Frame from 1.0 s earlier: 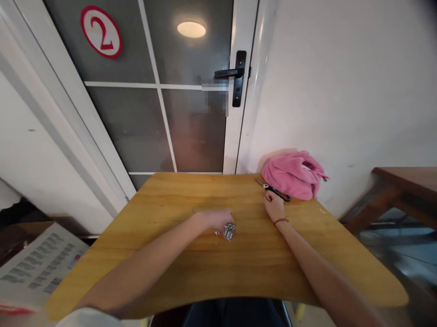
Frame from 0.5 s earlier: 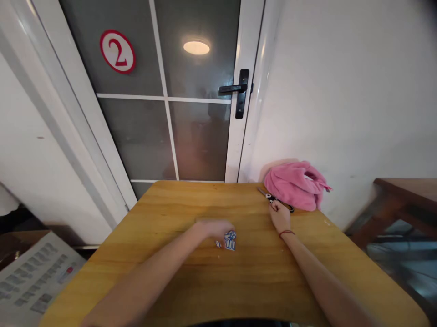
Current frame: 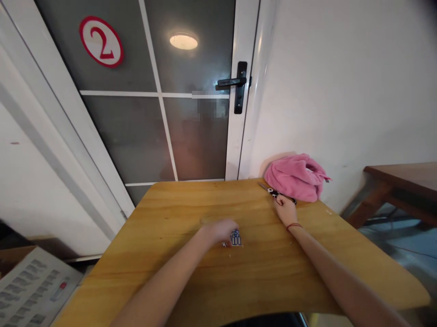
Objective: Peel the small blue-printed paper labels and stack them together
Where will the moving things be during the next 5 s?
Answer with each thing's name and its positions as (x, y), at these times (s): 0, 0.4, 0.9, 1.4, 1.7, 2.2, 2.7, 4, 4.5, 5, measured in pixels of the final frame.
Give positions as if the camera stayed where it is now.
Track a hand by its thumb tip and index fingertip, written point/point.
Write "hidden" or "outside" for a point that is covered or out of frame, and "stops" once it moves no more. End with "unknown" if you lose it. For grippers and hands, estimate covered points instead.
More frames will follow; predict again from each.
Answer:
stack of small blue-printed paper labels: (236, 237) (236, 238) (216, 199) (215, 204) (216, 205) (213, 206) (213, 206) (219, 209) stops
left hand: (229, 247)/(235, 238) (230, 249)/(231, 240) (223, 201)/(223, 200) (219, 209)/(220, 200) (219, 209)/(216, 194) (217, 211)/(215, 196) (215, 209)/(216, 200) (223, 213)/(222, 202) stops
right hand: (275, 199)/(283, 205) (275, 201)/(284, 207) (243, 195)/(245, 201) (221, 202)/(217, 196) (219, 203)/(216, 194) (214, 205)/(215, 193) (216, 203)/(215, 196) (222, 201)/(218, 196) stops

